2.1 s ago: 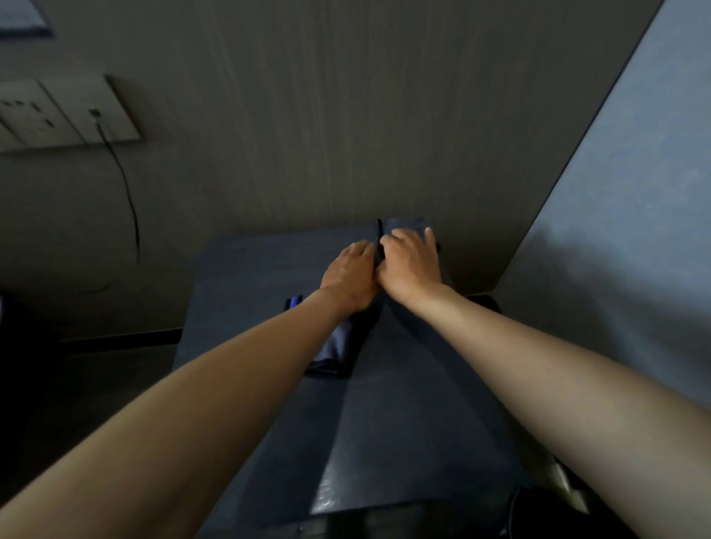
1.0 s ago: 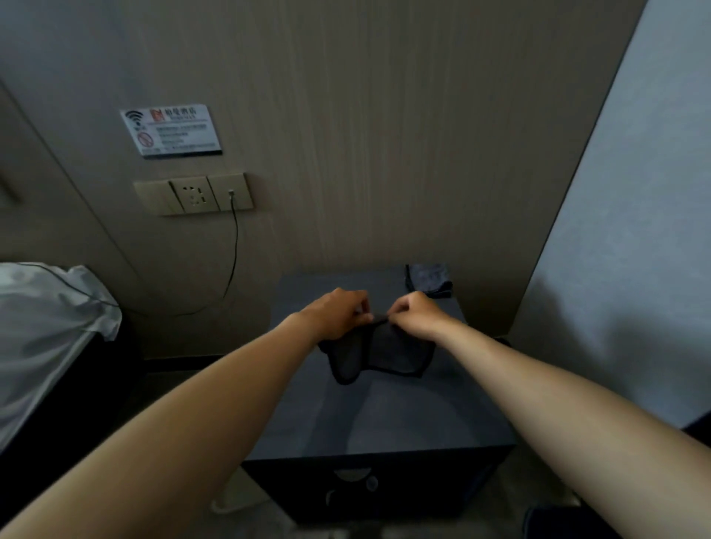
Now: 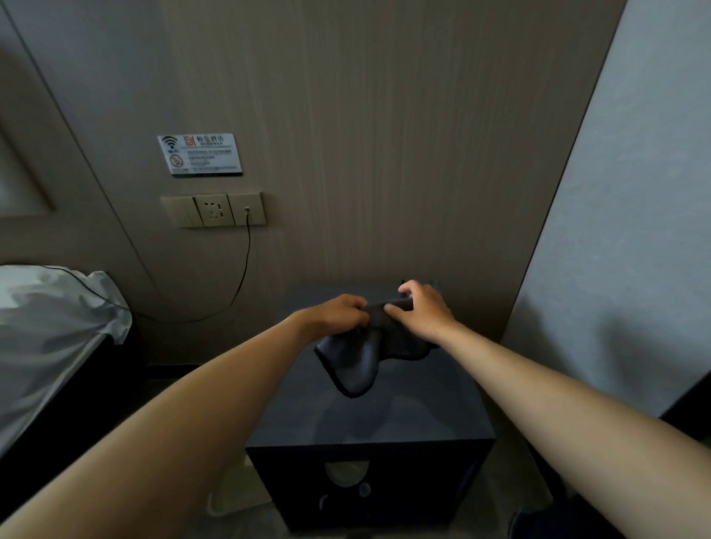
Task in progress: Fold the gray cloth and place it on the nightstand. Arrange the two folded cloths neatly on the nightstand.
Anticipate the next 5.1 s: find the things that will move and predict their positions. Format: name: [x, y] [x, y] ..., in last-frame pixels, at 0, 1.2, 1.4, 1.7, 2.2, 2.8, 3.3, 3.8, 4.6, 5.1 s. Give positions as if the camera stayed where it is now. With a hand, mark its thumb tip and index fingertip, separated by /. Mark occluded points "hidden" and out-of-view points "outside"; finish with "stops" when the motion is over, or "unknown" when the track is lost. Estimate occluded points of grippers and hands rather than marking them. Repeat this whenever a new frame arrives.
two-sided blue and gray cloth: [370, 342] [399, 339] [422, 360] [437, 399] [436, 403] [427, 357] [426, 326] [434, 364] [409, 425] [300, 424]
left hand: [362, 322]/[368, 323] [385, 321]/[376, 327] [399, 359]/[394, 345] [420, 397]/[406, 379] [433, 419]/[428, 378] [415, 374]/[420, 334] [420, 336]/[418, 309] [433, 371]/[426, 344] [400, 447]/[397, 405] [293, 455]/[285, 410]
right hand: [386, 305]/[399, 292] [414, 313]/[424, 313] [436, 334]/[442, 339] [447, 373]/[462, 365] [435, 395]/[450, 374] [433, 349]/[443, 332] [429, 321]/[438, 307] [441, 359]/[450, 341] [412, 429]/[426, 400] [293, 428]/[313, 396]

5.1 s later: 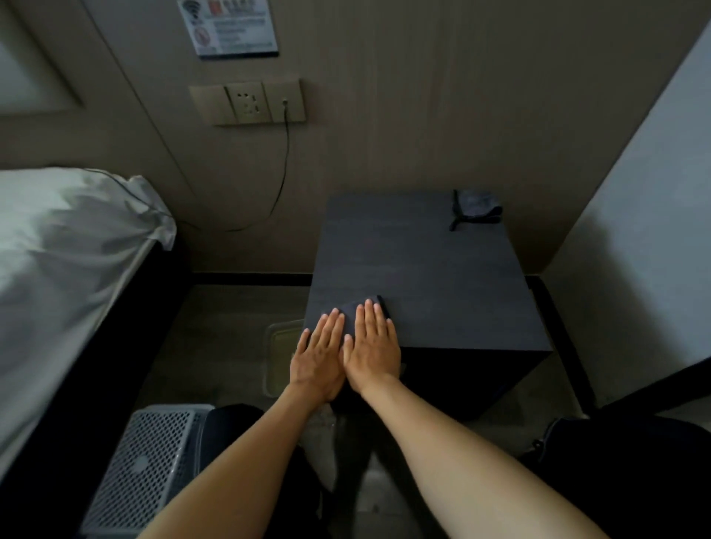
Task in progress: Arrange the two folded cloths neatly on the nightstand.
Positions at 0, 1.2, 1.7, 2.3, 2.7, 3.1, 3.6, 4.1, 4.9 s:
two-sided blue and gray cloth: [351, 328] [505, 304] [501, 294] [353, 276] [333, 269] [356, 255] [440, 255] [497, 253] [376, 248]
left hand: [348, 354]/[338, 314] [506, 314]/[495, 282] [497, 296]/[490, 271] [351, 286]/[342, 262] [332, 282]/[320, 258] [353, 267]/[342, 243] [438, 261]/[428, 236] [497, 253]/[487, 232] [372, 252]/[363, 234]
right hand: [348, 330]/[366, 303] [515, 305]/[526, 284] [505, 293]/[519, 273] [357, 275]/[368, 254] [336, 268]/[344, 247] [361, 254]/[368, 234] [449, 253]/[456, 234] [503, 252]/[515, 233] [380, 247]/[390, 227]

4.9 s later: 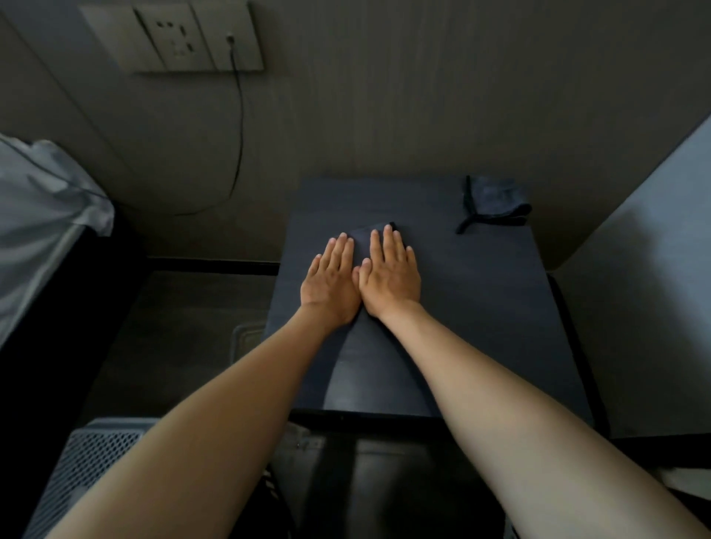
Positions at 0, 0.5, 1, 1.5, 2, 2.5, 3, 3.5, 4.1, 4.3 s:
gray cloth with black trim: [497, 200] [497, 200] [497, 200] [497, 200] [500, 201] [566, 177] [566, 149] [545, 142] [486, 166] [482, 167]
two-sided blue and gray cloth: [361, 259] [317, 239] [331, 215] [345, 211] [445, 224] [510, 224] [507, 202] [475, 198] [375, 195] [347, 196]
left hand: [355, 265]/[345, 238] [313, 246]/[299, 222] [339, 213]/[322, 201] [365, 202]/[341, 182] [470, 220]/[447, 195] [536, 223]/[512, 195] [534, 205]/[519, 180] [489, 188]/[478, 168] [383, 185]/[369, 169] [354, 184]/[340, 169]
right hand: [367, 258]/[380, 230] [323, 238]/[331, 210] [343, 207]/[345, 191] [458, 189]/[468, 181] [509, 201]/[532, 197] [589, 157]/[595, 152] [589, 135]/[594, 130] [567, 128]/[571, 122] [501, 149]/[506, 145] [497, 149]/[503, 144]

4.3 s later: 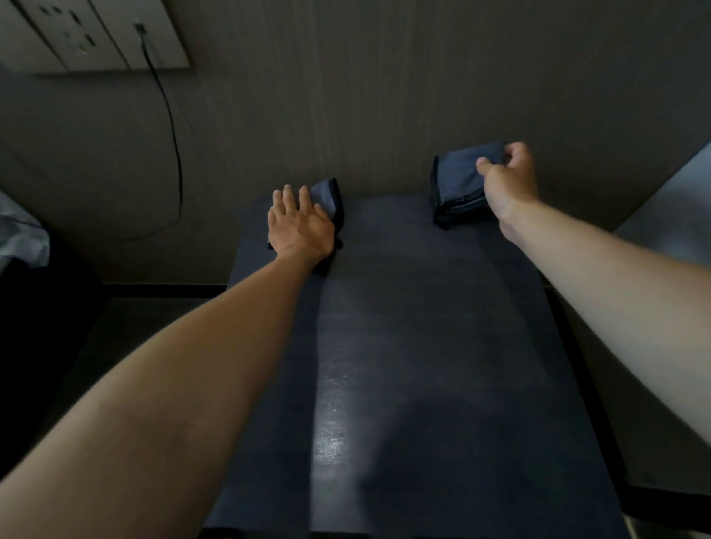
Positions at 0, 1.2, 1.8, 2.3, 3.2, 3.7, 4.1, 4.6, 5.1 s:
gray cloth with black trim: [468, 180] [480, 213] [481, 218] [492, 226] stops
two-sided blue and gray cloth: [308, 218] [341, 261] [505, 317] [519, 302] [492, 503] outside outside outside outside
left hand: [315, 204]/[299, 185] [357, 247]/[331, 221] [531, 312]/[502, 271] [532, 310]/[519, 260] [489, 494]/[478, 429] [460, 514]/[452, 479] [410, 482]/[414, 505] outside/[397, 530] [300, 458]/[303, 424]
right hand: [485, 158]/[492, 152] [504, 201]/[512, 192] [506, 208]/[523, 202] [535, 269]/[525, 273] [484, 513]/[509, 451] [501, 497]/[472, 469] outside/[457, 512] [515, 502]/[507, 536] outside/[527, 487]

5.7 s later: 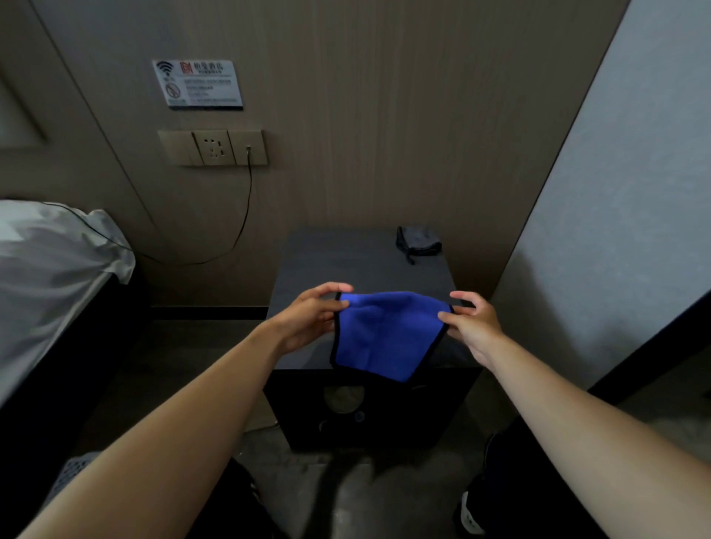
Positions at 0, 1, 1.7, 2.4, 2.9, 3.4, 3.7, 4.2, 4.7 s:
two-sided blue and gray cloth: [389, 333] [387, 307] [381, 306] [383, 319] [388, 328] [395, 324] [396, 312] [421, 277] [428, 265]
left hand: [346, 308]/[353, 292] [338, 286]/[333, 267] [357, 270]/[359, 273] [349, 264]/[338, 257] [382, 327]/[376, 310] [371, 318]/[369, 311] [370, 301]/[370, 295] [407, 284]/[400, 288] [416, 267]/[400, 257]
right hand: [437, 317]/[448, 296] [432, 306]/[427, 299] [416, 328]/[433, 295] [377, 314]/[398, 311] [392, 309]/[391, 285] [411, 293]/[412, 295] [406, 296]/[402, 296] [433, 267]/[432, 272] [439, 264]/[449, 257]

